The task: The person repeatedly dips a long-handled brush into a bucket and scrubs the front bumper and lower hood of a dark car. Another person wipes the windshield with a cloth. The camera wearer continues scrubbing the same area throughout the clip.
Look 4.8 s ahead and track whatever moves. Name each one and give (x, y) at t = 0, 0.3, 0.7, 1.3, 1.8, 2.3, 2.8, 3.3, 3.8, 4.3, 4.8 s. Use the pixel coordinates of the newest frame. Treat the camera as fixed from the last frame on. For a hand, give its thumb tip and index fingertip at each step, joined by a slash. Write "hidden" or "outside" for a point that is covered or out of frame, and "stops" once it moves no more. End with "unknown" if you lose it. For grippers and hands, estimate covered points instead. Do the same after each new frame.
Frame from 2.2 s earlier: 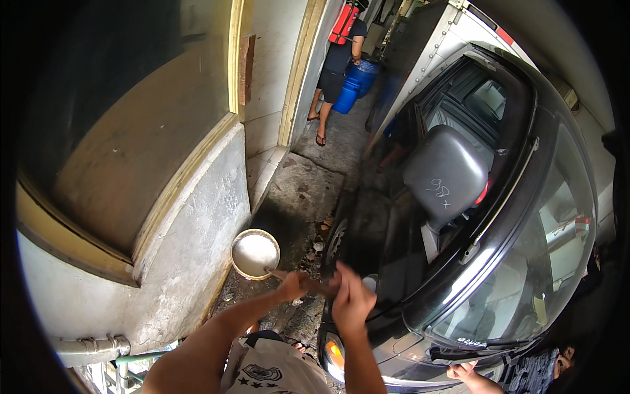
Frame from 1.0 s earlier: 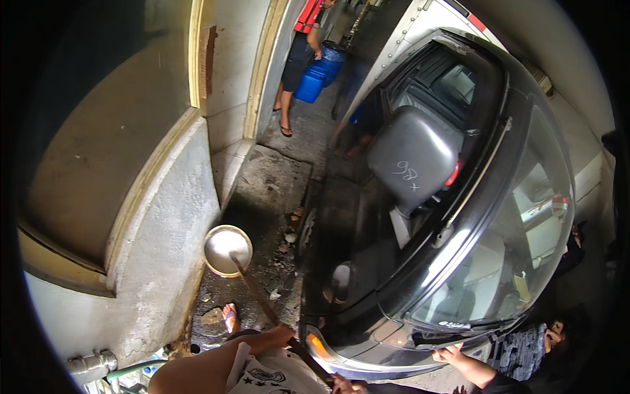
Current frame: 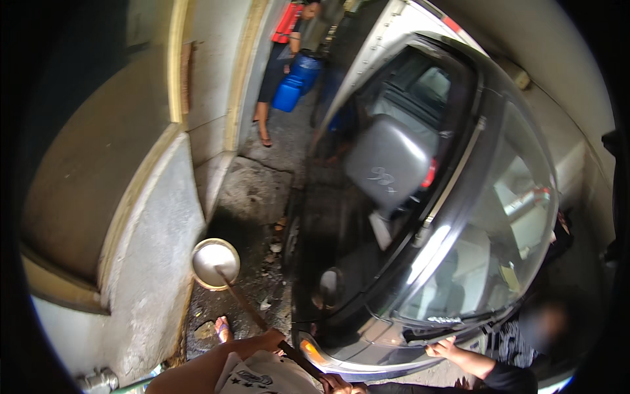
long wooden stick: (262, 323) (277, 293) (278, 326) (279, 289) (264, 321) (265, 277) (265, 321) (254, 280) (265, 317) (261, 288) (266, 309)
left hand: (280, 348)/(280, 342) (274, 300)/(277, 292) (277, 332)/(277, 326) (286, 296)/(282, 290) (283, 341)/(282, 335) (278, 285)/(276, 280) (287, 341)/(287, 334) (267, 291)/(269, 283) (287, 338)/(288, 329) (270, 297)/(272, 290) (290, 331)/(290, 322)
right hand: (326, 367)/(325, 364) (312, 304)/(319, 288) (323, 358)/(319, 350) (332, 276)/(327, 261) (335, 367)/(332, 360) (304, 255)/(298, 241) (337, 363)/(331, 358) (289, 264)/(282, 253) (343, 357)/(336, 351) (298, 280)/(289, 266) (352, 343)/(345, 336)

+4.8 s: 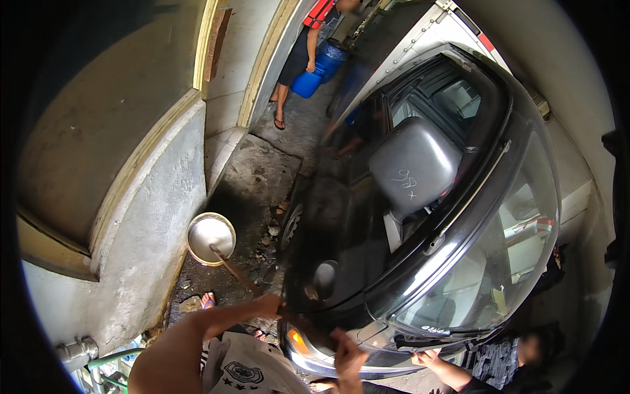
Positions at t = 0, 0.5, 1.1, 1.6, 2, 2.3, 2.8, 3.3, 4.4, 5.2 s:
long wooden stick: (259, 294) (265, 285) (284, 279) (256, 309) (281, 276) (265, 298) (294, 301) (254, 298) (258, 306) (253, 301)
left hand: (278, 318)/(280, 309) (268, 290)/(270, 284) (281, 288)/(282, 280) (270, 331)/(271, 325) (280, 286)/(281, 279) (267, 303)/(269, 297) (293, 309)/(294, 298) (269, 318)/(268, 314) (271, 326)/(273, 318) (264, 319)/(264, 314)
right hand: (343, 340)/(338, 332) (319, 293)/(314, 283) (355, 284)/(349, 272) (320, 366)/(319, 358) (349, 270)/(346, 258) (320, 319)/(316, 310) (378, 317)/(372, 310) (320, 349)/(317, 340) (325, 361)/(321, 352) (319, 357)/(316, 348)

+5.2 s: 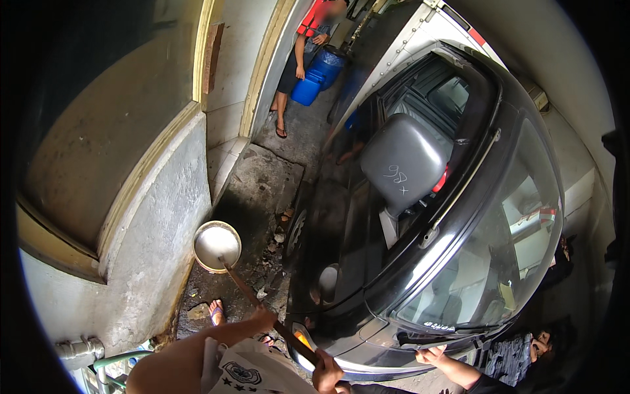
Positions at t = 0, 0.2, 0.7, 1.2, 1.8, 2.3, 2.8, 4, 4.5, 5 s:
long wooden stick: (258, 304) (265, 308) (261, 270) (264, 300) (256, 294) (293, 289) (258, 305) (272, 297) stops
left hand: (270, 323)/(270, 318) (281, 327)/(279, 321) (269, 278)/(270, 271) (283, 324)/(285, 317) (273, 315)/(275, 309) (295, 298)/(293, 291) (275, 328)/(277, 322) (295, 320)/(294, 311) (275, 303)/(276, 298) (294, 318)/(295, 309)
right hand: (323, 357)/(320, 348) (340, 359)/(336, 352) (300, 261)/(292, 243) (349, 344)/(343, 338) (327, 332)/(323, 325) (374, 286)/(369, 278) (329, 354)/(325, 345) (370, 327)/(364, 320) (335, 307)/(330, 296) (370, 325)/(365, 318)

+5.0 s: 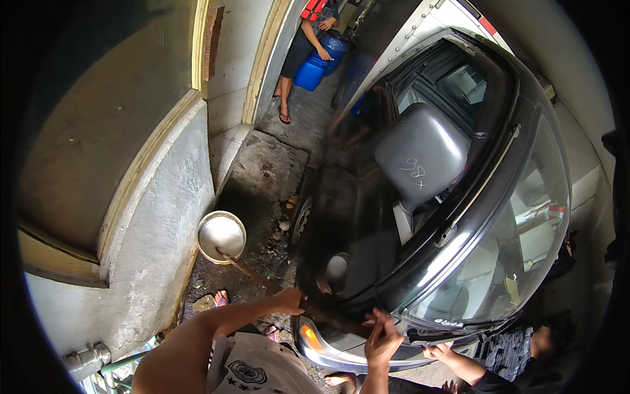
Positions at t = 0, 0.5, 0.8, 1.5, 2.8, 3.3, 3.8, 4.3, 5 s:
long wooden stick: (279, 292) (259, 294) (270, 302) (250, 296) (272, 315) (280, 266) (250, 304) (296, 265) (275, 285)
left hand: (301, 311)/(302, 302) (277, 314)/(279, 308) (290, 326)/(290, 319) (273, 316)/(272, 310) (285, 336)/(286, 332) (288, 273)/(284, 270) (270, 326)/(269, 322) (300, 276)/(294, 271) (303, 306)/(299, 300)
right hand: (381, 321)/(375, 314) (331, 336)/(326, 330) (346, 354)/(348, 349) (318, 351)/(314, 351) (340, 375)/(332, 372) (373, 253)/(357, 275) (317, 363)/(308, 368) (372, 243)/(365, 244) (382, 323)/(373, 317)

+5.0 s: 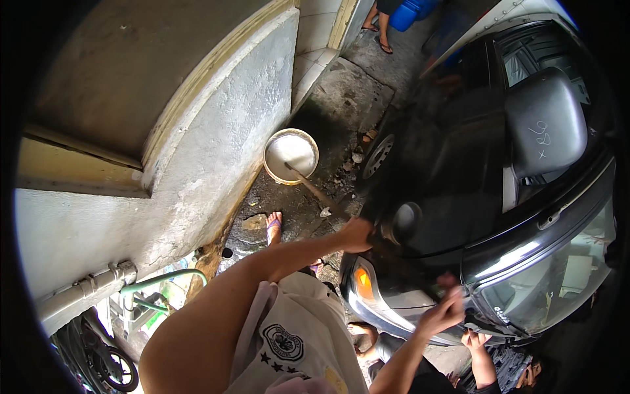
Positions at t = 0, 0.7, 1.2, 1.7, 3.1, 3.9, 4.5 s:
long wooden stick: (346, 218) (321, 233) (347, 205) (330, 237) (366, 232) (345, 225) (320, 220)
left hand: (366, 247)/(364, 240) (334, 259)/(337, 252) (357, 214)/(355, 206) (335, 265)/(338, 260) (365, 231)/(358, 226) (358, 253)/(359, 246) (333, 250)/(335, 244)
right hand: (451, 293)/(442, 282) (373, 316)/(363, 315) (401, 245)/(397, 236) (372, 324)/(366, 317) (456, 319)/(446, 305) (437, 324)/(420, 317) (366, 314)/(357, 309)

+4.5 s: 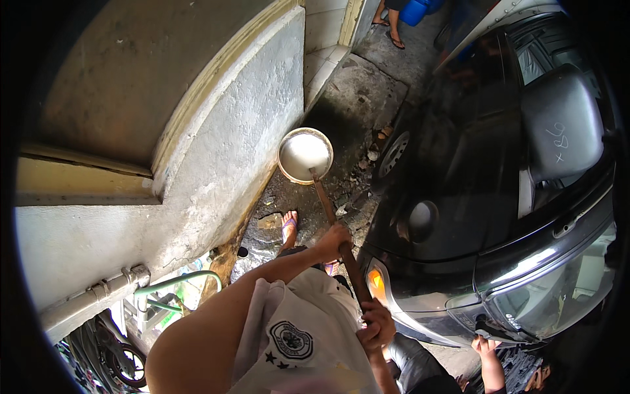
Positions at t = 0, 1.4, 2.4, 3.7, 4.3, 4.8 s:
long wooden stick: (334, 223) (335, 165) (333, 143) (343, 140) (335, 141) (336, 124)
left hand: (347, 252)/(349, 245) (340, 179)/(340, 169) (331, 165)/(335, 154) (344, 166)/(345, 156) (330, 167)/(330, 160) (331, 151)/(336, 140)
right hand: (376, 319)/(368, 313) (466, 244)/(416, 252) (457, 132)/(423, 164) (427, 56)/(413, 101) (429, 64)/(415, 106) (407, 59)/(387, 95)

